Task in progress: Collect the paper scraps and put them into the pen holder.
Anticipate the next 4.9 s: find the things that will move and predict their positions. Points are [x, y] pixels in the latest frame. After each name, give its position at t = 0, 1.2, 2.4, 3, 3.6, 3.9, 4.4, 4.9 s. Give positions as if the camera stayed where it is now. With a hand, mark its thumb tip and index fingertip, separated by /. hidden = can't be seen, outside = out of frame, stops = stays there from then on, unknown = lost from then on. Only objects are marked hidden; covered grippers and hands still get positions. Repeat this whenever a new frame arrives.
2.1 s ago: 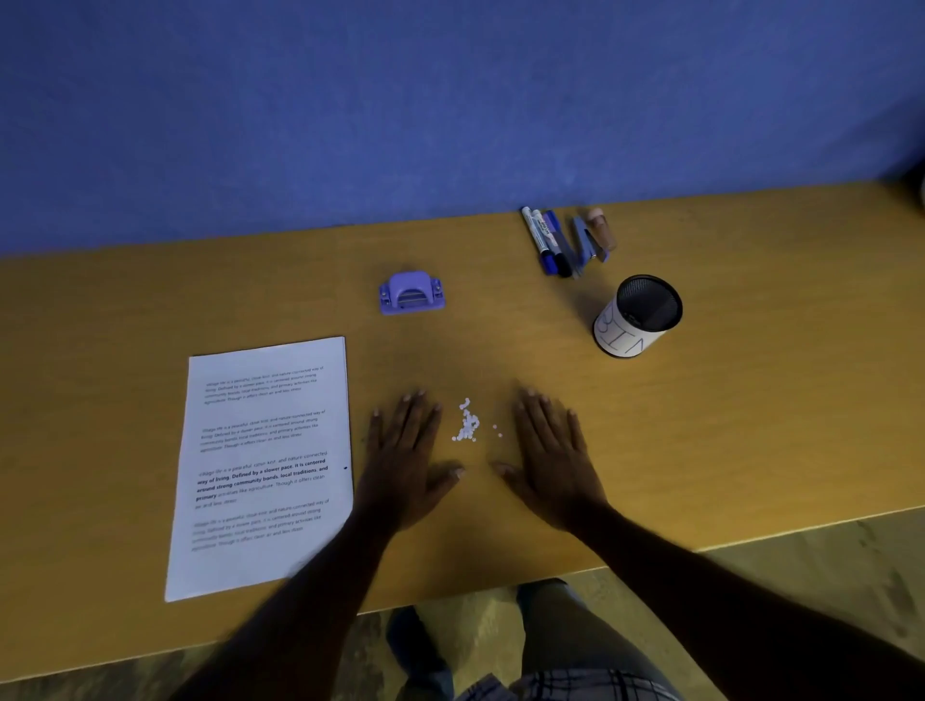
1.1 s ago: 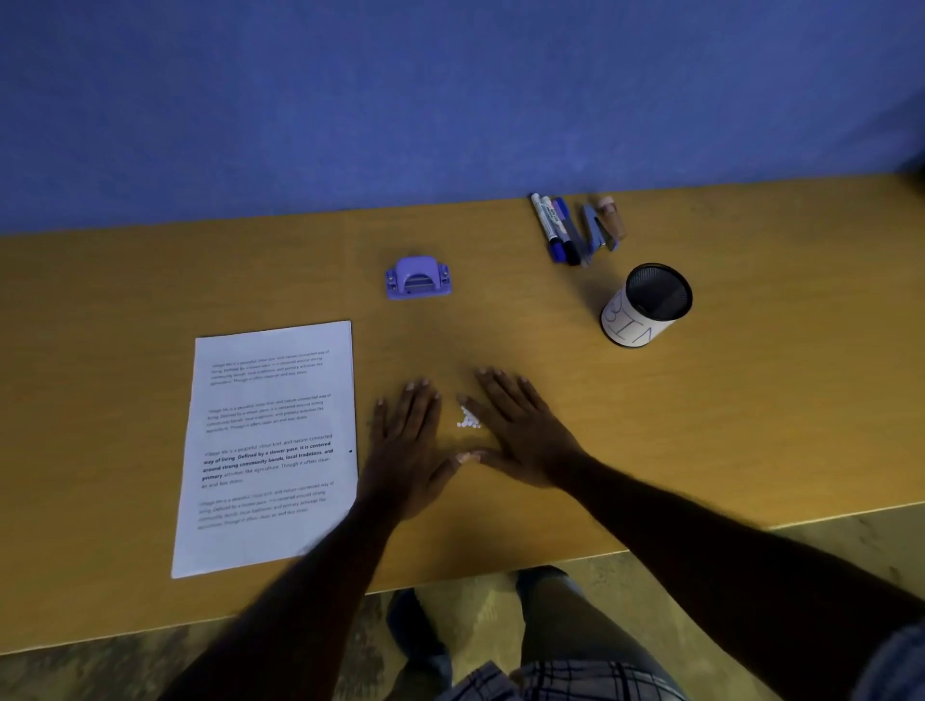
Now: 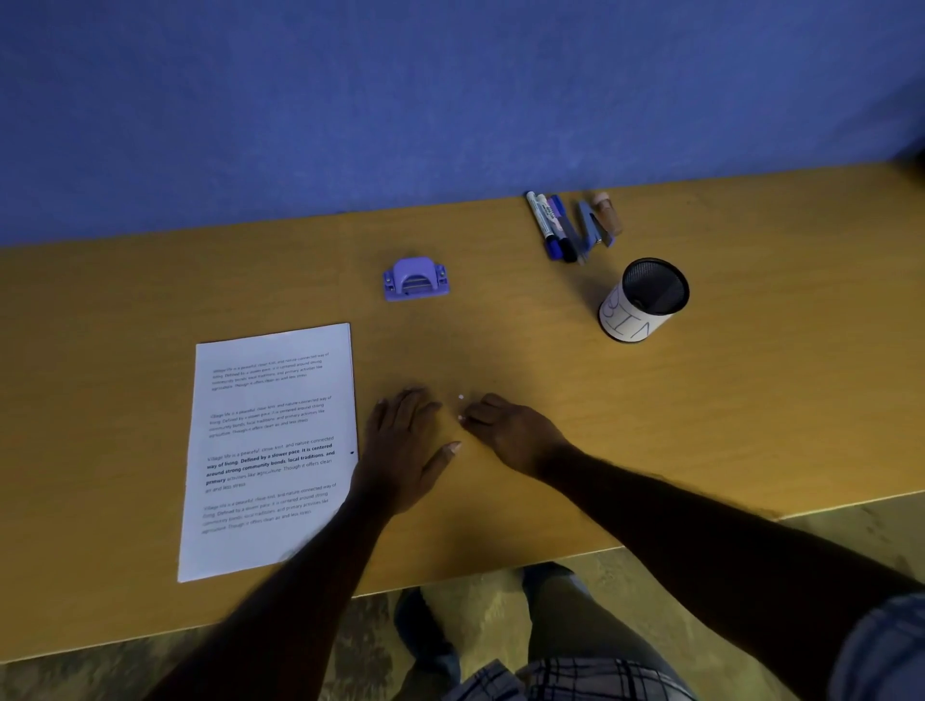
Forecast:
small white paper scraps: [461, 413] [646, 286] [482, 417] [482, 417] [467, 423] [477, 423] [494, 425] [485, 423]
left hand: [452, 443]/[434, 410] [537, 399]/[525, 365] [482, 402]/[470, 376] [501, 467]/[475, 398] [477, 465]/[444, 405] [472, 465]/[439, 402] [476, 479]/[447, 410] [475, 477]/[447, 409]
right hand: [479, 440]/[465, 424] [652, 291]/[652, 278] [648, 283]/[635, 282] [526, 426]/[519, 412] [473, 462]/[472, 420] [476, 464]/[465, 430] [511, 436]/[504, 409] [531, 431]/[520, 405]

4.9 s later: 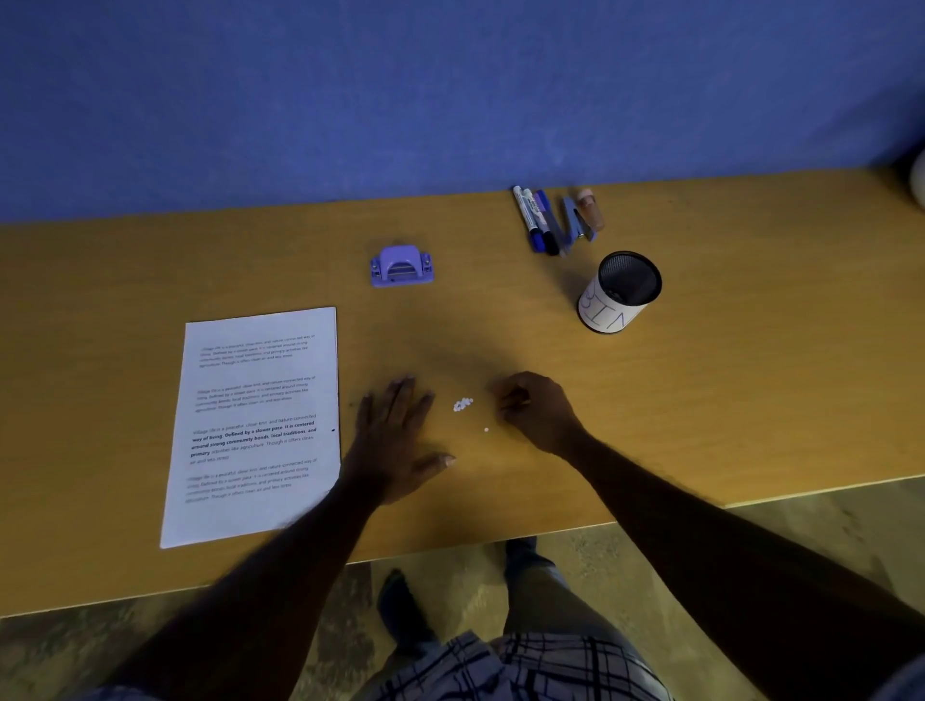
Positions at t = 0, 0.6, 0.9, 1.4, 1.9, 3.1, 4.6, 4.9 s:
left hand: [451, 456]/[427, 392] [451, 454]/[428, 391] [452, 454]/[429, 392] [452, 455]/[427, 393] [453, 456]/[428, 394] [465, 424]/[457, 393] [467, 408]/[466, 406] [459, 402]/[459, 397]
right hand: [506, 415]/[497, 389] [464, 409]/[468, 383] [490, 402]/[483, 380] [472, 435]/[461, 419] [469, 409]/[469, 403] [653, 265]/[642, 260] [485, 415]/[488, 400] [477, 417]/[477, 403]

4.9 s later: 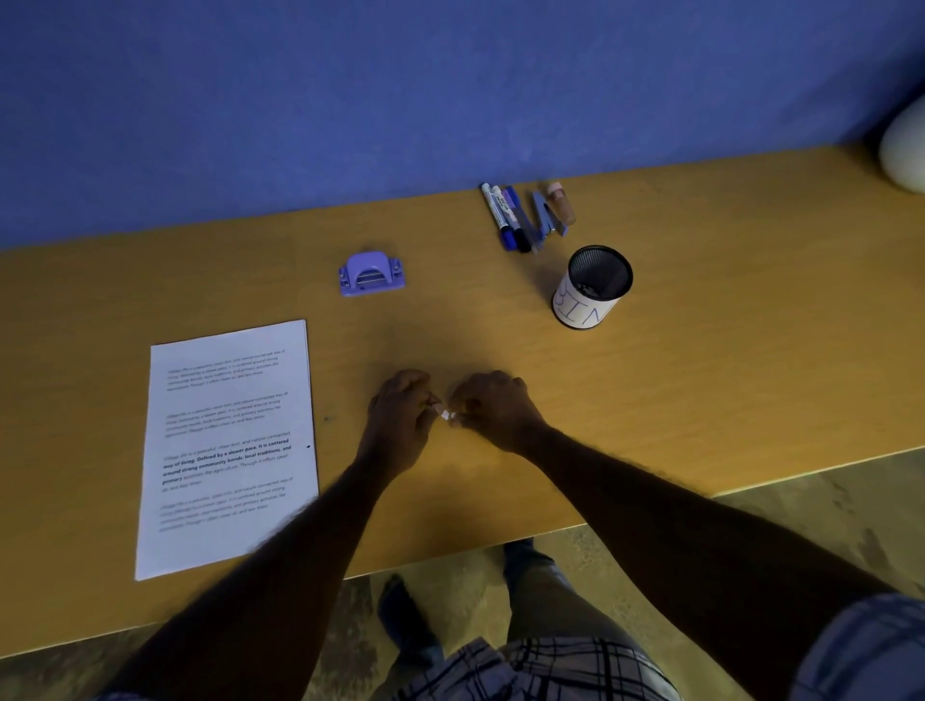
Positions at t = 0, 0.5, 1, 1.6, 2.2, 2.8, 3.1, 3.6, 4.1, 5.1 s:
left hand: [435, 409]/[436, 404] [427, 408]/[429, 403] [510, 325]/[510, 324] [579, 252]/[583, 256] [571, 256]/[582, 244] [466, 320]/[469, 317] [423, 397]/[423, 397] [439, 409]/[418, 405] [416, 407]/[410, 402] [446, 421]/[443, 409]
right hand: [454, 424]/[454, 409] [462, 413]/[462, 409] [540, 314]/[547, 332] [622, 255]/[615, 259] [625, 261]/[613, 261] [583, 290]/[575, 285] [496, 389]/[495, 386] [462, 414]/[480, 407] [447, 425]/[444, 406] [467, 392]/[468, 401]

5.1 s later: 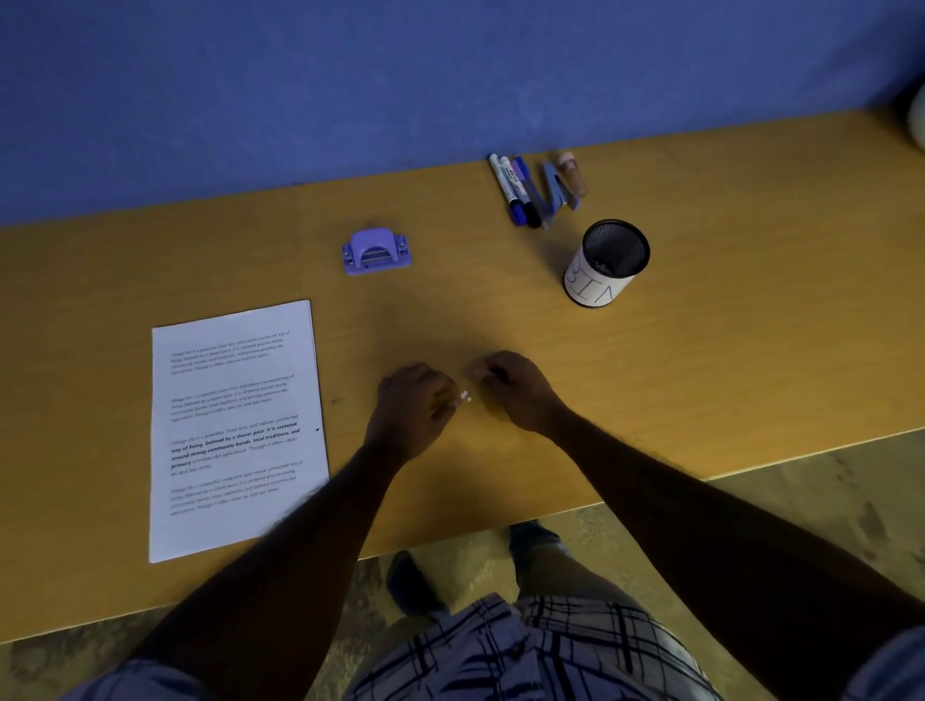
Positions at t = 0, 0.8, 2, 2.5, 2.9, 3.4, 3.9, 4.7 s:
small white paper scraps: [464, 396] [464, 395] [613, 244] hidden hidden hidden hidden hidden
left hand: [457, 402]/[453, 390] [465, 399]/[459, 396] [605, 225]/[614, 220] [606, 229]/[615, 228] [593, 230]/[610, 229] [588, 243]/[599, 226] [571, 252]/[562, 248] [418, 419]/[405, 365]
right hand: [478, 373]/[479, 382] [496, 376]/[498, 382] [633, 233]/[625, 237] [639, 232]/[629, 228] [646, 238]/[631, 229] [628, 238]/[619, 231] [594, 248]/[589, 241] [459, 415]/[463, 402]

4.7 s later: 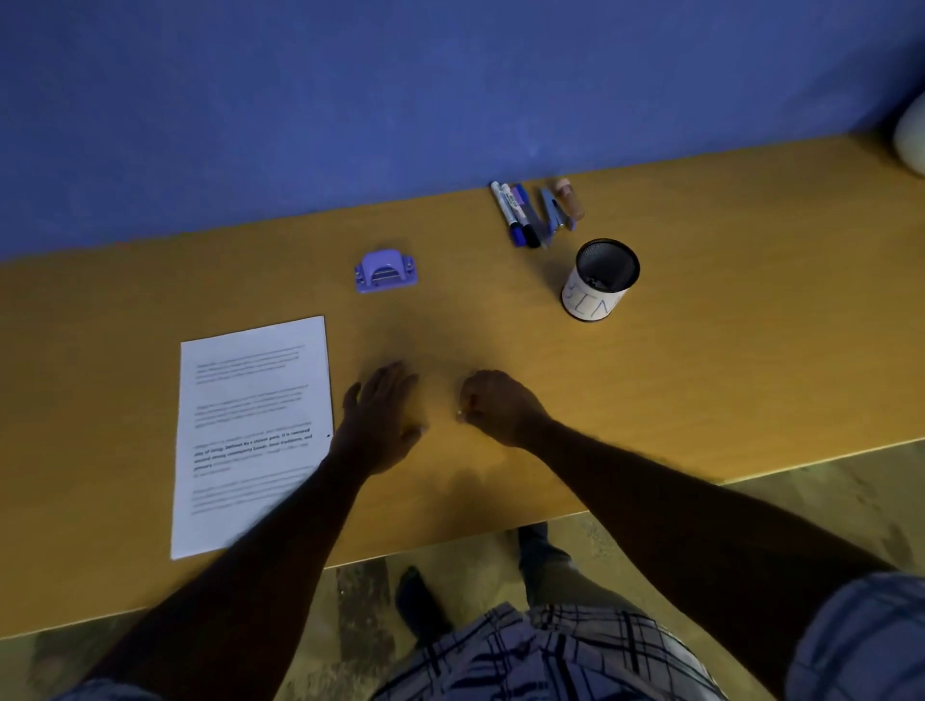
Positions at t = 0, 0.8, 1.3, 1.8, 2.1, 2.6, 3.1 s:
left hand: [422, 426]/[410, 376] [422, 423]/[412, 386] [456, 413]/[454, 410] [463, 408]/[459, 409] [472, 383]/[467, 386] [592, 244]/[580, 253] [602, 249]/[608, 247]
right hand: [461, 423]/[465, 410] [470, 400]/[469, 402] [503, 395]/[501, 399] [510, 400]/[508, 403] [524, 391]/[521, 395] [607, 335]/[611, 343] [642, 274]/[647, 268]

